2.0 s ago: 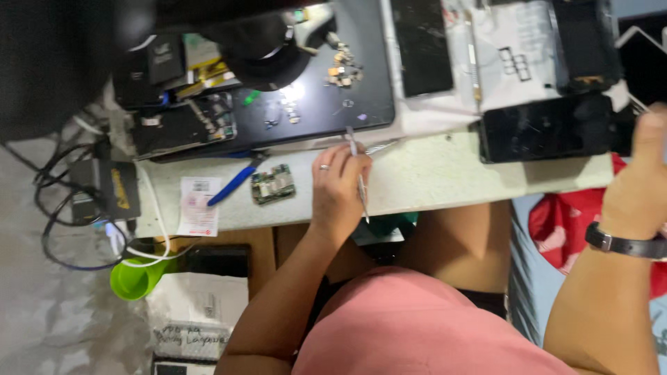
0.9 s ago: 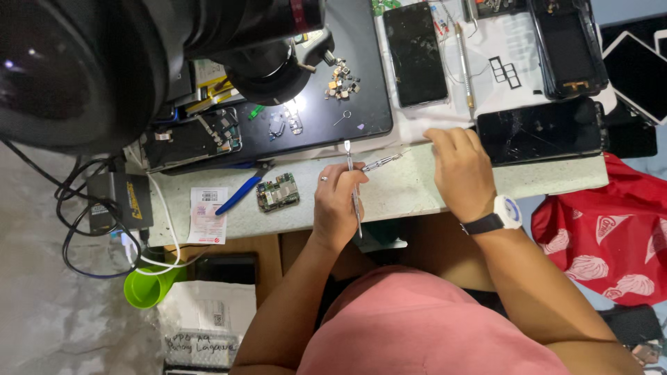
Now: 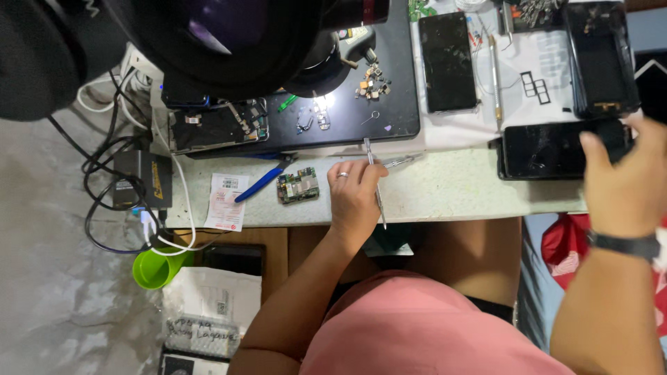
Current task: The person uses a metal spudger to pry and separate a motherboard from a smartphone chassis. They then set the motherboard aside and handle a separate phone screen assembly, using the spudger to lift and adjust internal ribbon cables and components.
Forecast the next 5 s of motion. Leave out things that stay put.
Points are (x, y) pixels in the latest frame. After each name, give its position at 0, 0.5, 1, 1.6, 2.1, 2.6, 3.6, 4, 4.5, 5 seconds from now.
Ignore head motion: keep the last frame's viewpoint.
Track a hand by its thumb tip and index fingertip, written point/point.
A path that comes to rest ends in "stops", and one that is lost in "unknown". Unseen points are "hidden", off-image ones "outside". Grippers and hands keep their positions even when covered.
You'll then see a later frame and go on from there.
flat metal spudger: (375, 183) (387, 203) (380, 161) stops
black phone with yellow-edged battery: (566, 149) (566, 155) (568, 152) (570, 149) (533, 150) (450, 158) (435, 148) (438, 150) (438, 154) (440, 157)
left hand: (373, 178)/(384, 170) (389, 187)/(398, 180) (368, 173)/(364, 162) (385, 175)/(387, 162) (441, 192)/(442, 165) (418, 187)/(441, 162) (389, 159)/(440, 157) (387, 158)/(443, 157) stops
right hand: (584, 139)/(616, 120) (579, 140)/(630, 115) unknown

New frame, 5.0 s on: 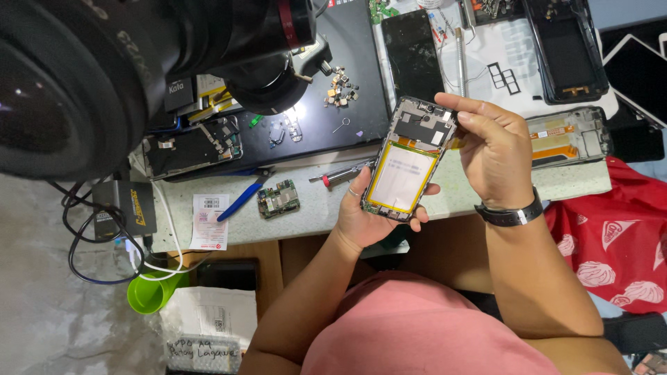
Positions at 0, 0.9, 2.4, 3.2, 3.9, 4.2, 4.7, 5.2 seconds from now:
silver precision screwdriver with red cap: (352, 173) (352, 173) (352, 173) (355, 181) (355, 185) (383, 150) (371, 157) (365, 185)
black phone with yellow-edged battery: (410, 159) (421, 159) (534, 140) stops
left hand: (359, 164)/(419, 158) (417, 201)/(401, 165) (349, 177)/(353, 166) (358, 184)/(356, 165) (341, 183)/(345, 166) (328, 170)/(335, 163) (337, 169)/(331, 154) (364, 176)/(361, 167)
right hand: (466, 116)/(446, 99) (465, 142)/(460, 119) (426, 171)/(425, 155) (378, 173)/(383, 165) (386, 172)/(388, 165) (411, 153)/(410, 146) (406, 156)/(405, 151) (389, 171)/(393, 161)

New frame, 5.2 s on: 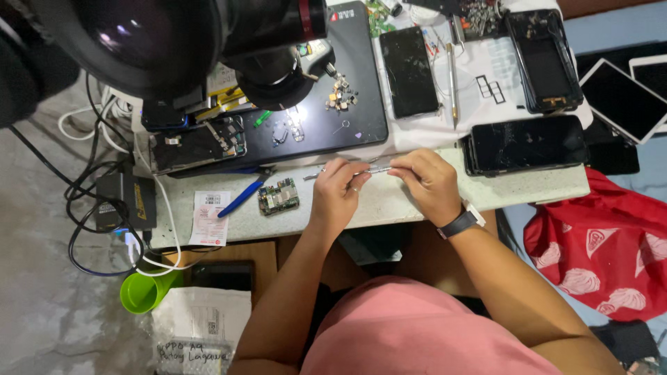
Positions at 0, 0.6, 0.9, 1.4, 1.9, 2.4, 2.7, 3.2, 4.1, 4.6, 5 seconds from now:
silver precision screwdriver with red cap: (375, 171) (375, 170) (372, 169) (375, 172) (388, 155) (426, 95) (423, 99) (425, 96) (427, 98) (425, 93) (424, 92)
left hand: (367, 175)/(365, 165) (366, 174)/(364, 166) (367, 173)/(365, 165) (369, 176)/(365, 168) (381, 158)/(380, 149) (419, 101)/(418, 89) (418, 103)/(417, 90) (416, 101)/(413, 91) stops
right hand: (391, 170)/(395, 161) (394, 170)/(394, 162) (391, 178)/(392, 159) (395, 175)/(394, 166) (417, 155)/(415, 149) (461, 93)/(455, 90) (463, 93)/(455, 88) (461, 90)/(455, 84) (464, 86)/(463, 82) outside outside

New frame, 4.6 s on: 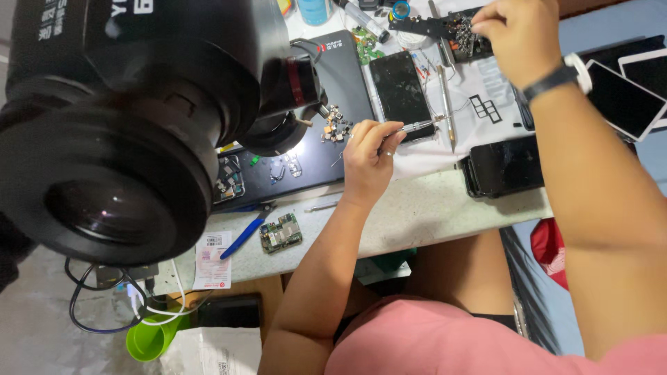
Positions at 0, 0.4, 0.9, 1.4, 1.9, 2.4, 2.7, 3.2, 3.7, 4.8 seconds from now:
silver precision screwdriver with red cap: (413, 127) (411, 126) (398, 183) (377, 209) (382, 211) (382, 217) (381, 220) (383, 213) (365, 204) (374, 215)
left hand: (404, 135)/(399, 127) (404, 132)/(398, 123) (388, 192)/(386, 182) (373, 215)/(369, 205) (376, 216)/(373, 208) (378, 224)/(376, 215) (376, 226)/(374, 218) (374, 221)/(371, 213) (362, 210)/(356, 203) (386, 213)/(378, 210)
right hand: (471, 24)/(469, 20) (476, 9)/(469, 4) (427, 181)/(428, 163) (404, 205)/(404, 199) (406, 214)/(406, 202) (406, 215)/(410, 209) (406, 218)/(407, 213) (418, 200)/(412, 194) (465, 48)/(461, 37) (398, 213)/(398, 213)

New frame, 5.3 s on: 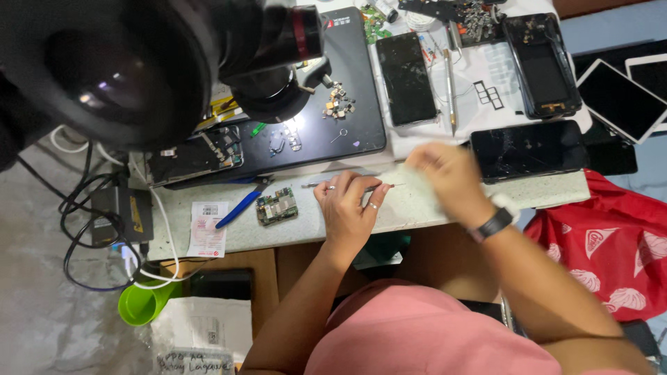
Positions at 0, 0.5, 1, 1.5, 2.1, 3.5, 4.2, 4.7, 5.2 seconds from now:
silver precision screwdriver with red cap: (377, 187) (374, 178) (377, 184) (380, 193) (368, 187) (355, 175) (360, 169) (369, 161) (384, 164)
cracked phone with orange ribbon cables: (405, 79) (405, 79) (405, 79) (405, 79) (405, 79) (490, 62) (451, 147) (423, 167) (396, 188)
left hand: (388, 188)/(378, 184) (376, 183)/(372, 176) (378, 185)/(376, 178) (390, 195)/(386, 186) (377, 190)/(374, 183) (347, 180)/(354, 171) (370, 165)/(364, 155) (398, 162)/(396, 161) (395, 170)/(389, 162)
right hand: (416, 156)/(413, 153) (476, 31)/(480, 36) (398, 183)/(393, 179) (403, 193)/(405, 187) (421, 182)/(421, 177) (512, 69)/(499, 50) (458, 161)/(418, 158) (418, 197)/(393, 200) (431, 177)/(430, 153)

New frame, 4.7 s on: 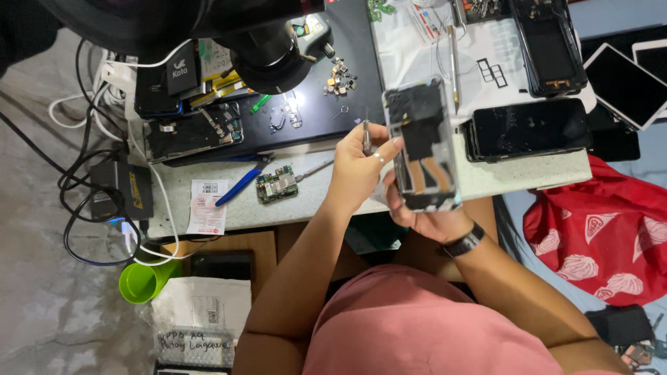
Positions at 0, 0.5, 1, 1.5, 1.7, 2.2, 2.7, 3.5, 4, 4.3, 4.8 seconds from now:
silver precision screwdriver with red cap: (367, 141) (382, 144) (345, 188) (342, 185) (340, 176) (332, 177) (331, 175) (330, 175) (334, 185) (345, 220) (344, 224)
cracked phone with orange ribbon cables: (422, 146) (395, 169) (390, 159) (387, 166) (388, 166) (386, 167) (389, 166) (391, 163) (393, 160) (403, 183) (404, 190)
left hand: (397, 141)/(394, 141) (393, 150)/(388, 142) (365, 202)/(353, 176) (358, 200)/(342, 160) (359, 200)/(341, 155) (354, 202)/(336, 151) (348, 199)/(341, 150) (348, 196)/(340, 147) (349, 191)/(340, 157) (344, 208)/(352, 195) (345, 214)/(348, 209)
right hand: (417, 177)/(391, 181) (431, 158)/(431, 134) (425, 158)/(435, 131) (437, 158)/(449, 146) (421, 187)/(430, 141) (424, 188)/(435, 139) (424, 188)/(442, 139) (424, 187)/(440, 137) (428, 179)/(449, 137) (446, 184)/(454, 163) (441, 181)/(446, 165)

